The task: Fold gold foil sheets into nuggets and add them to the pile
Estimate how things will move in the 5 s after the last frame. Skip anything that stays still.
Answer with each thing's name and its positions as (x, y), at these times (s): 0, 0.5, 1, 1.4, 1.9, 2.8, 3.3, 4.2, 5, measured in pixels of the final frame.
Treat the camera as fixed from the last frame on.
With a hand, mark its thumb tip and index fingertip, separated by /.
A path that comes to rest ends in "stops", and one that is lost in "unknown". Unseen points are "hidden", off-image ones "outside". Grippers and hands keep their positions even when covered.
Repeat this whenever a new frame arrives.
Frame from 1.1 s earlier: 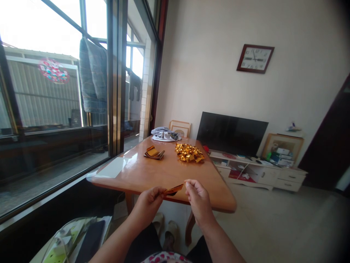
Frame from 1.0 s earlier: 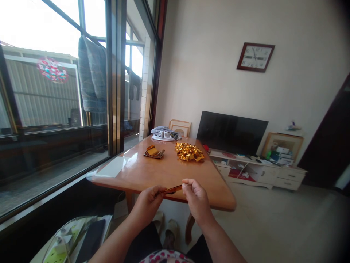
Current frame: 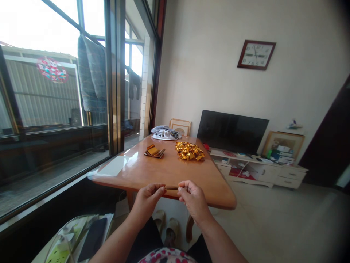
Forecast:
right hand: (180, 188)/(179, 187) (176, 191)/(176, 188) (176, 191)/(175, 188) (178, 188)/(176, 185) (177, 190)/(175, 183) (178, 190)/(173, 184) (179, 190)/(175, 184) (178, 191)/(174, 190) (176, 192)/(173, 193)

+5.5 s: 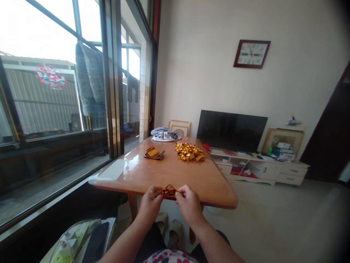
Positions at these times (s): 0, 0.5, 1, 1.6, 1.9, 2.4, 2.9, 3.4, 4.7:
gold foil piece folded into a nugget: (169, 191) (170, 192) (171, 190) (171, 190) (164, 192) (162, 195) (165, 196) (170, 192) (167, 193)
left hand: (165, 196)/(165, 191) (165, 195)/(165, 194) (168, 197)/(169, 189) (166, 188)/(168, 181) (157, 184)/(166, 184) (158, 184)/(168, 189) (162, 184)/(172, 190) (173, 204)/(175, 188) (164, 190)/(168, 186)
right hand: (178, 193)/(178, 195) (179, 194)/(176, 198) (179, 191)/(178, 195) (179, 192)/(178, 196) (173, 195)/(174, 194) (169, 209)/(168, 203) (169, 205)/(172, 207) (175, 197)/(177, 200) (174, 204)/(173, 207)

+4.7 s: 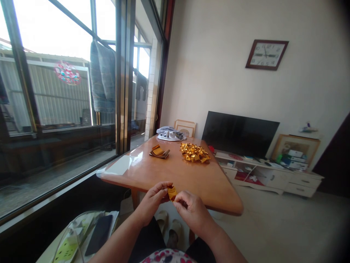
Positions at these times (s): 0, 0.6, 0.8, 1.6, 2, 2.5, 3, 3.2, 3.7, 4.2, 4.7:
gold foil piece folded into a nugget: (172, 193) (174, 182) (177, 181) (179, 175) stops
left hand: (169, 189)/(172, 185) (172, 181)/(172, 175) (174, 180)/(175, 175) (175, 176)/(180, 174) (175, 177)/(180, 173) (176, 175)/(180, 171) stops
right hand: (178, 205)/(177, 207) (183, 187)/(182, 195) (182, 187)/(182, 194) (186, 179)/(184, 183) (186, 179)/(184, 183) (186, 177)/(185, 181) stops

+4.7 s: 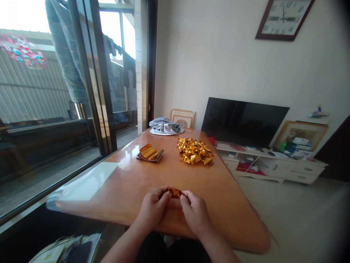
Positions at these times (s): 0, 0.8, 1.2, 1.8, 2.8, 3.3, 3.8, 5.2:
gold foil piece folded into a nugget: (174, 194) (180, 180) (182, 172) (193, 149) (196, 148) hidden hidden hidden
left hand: (171, 194)/(175, 190) (169, 179)/(170, 178) (166, 154)/(166, 156) (158, 151)/(158, 151) (155, 152)/(155, 153) (156, 153)/(156, 153) (157, 153)/(157, 154) (153, 154)/(153, 153)
right hand: (184, 197)/(181, 203) (190, 184)/(190, 190) (190, 175)/(190, 181) (199, 151)/(199, 157) (201, 151)/(200, 155) (196, 150)/(195, 141) (197, 149)/(195, 150) (201, 159)/(199, 159)

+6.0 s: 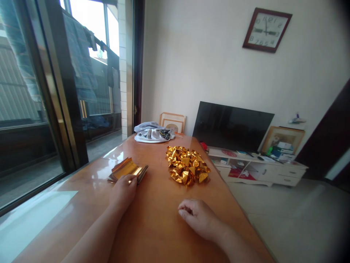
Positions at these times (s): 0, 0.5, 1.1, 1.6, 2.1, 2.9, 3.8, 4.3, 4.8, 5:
gold foil sheet with white back: (126, 170) (127, 169) (128, 167) (141, 171) (167, 204) (176, 210) (175, 208) stops
left hand: (136, 178)/(137, 178) (132, 178)/(132, 179) (127, 173)/(126, 175) (135, 169)/(132, 174) (157, 183)/(154, 188) (179, 243)/(173, 221) (172, 227)/(173, 235) (169, 222)/(162, 230) (168, 222)/(160, 228) (167, 222)/(160, 228)
right hand: (183, 213)/(181, 216) (184, 214)/(181, 218) (184, 216)/(182, 221) (182, 211)/(178, 210) (179, 205)/(178, 187) (182, 207)/(181, 207) (189, 227)/(188, 230) (185, 220)/(190, 223) stops

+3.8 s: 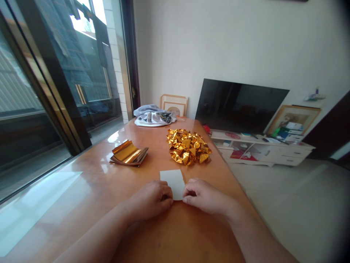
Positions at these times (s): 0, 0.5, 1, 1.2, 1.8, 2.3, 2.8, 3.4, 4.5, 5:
left hand: (171, 201)/(171, 207) (167, 197)/(161, 204) (167, 197)/(160, 201) (166, 197)/(160, 202) (166, 197)/(160, 202) (166, 199)/(170, 197) (170, 201)/(181, 208) (166, 202)/(178, 208) (156, 204)/(166, 203) (158, 202)/(165, 202)
right hand: (186, 201)/(186, 203) (184, 196)/(188, 198) (183, 196)/(188, 196) (183, 196)/(188, 197) (183, 196)/(188, 196) (183, 196)/(188, 196) (188, 195)/(197, 193) (185, 199)/(185, 201) (178, 201)/(181, 198) unknown

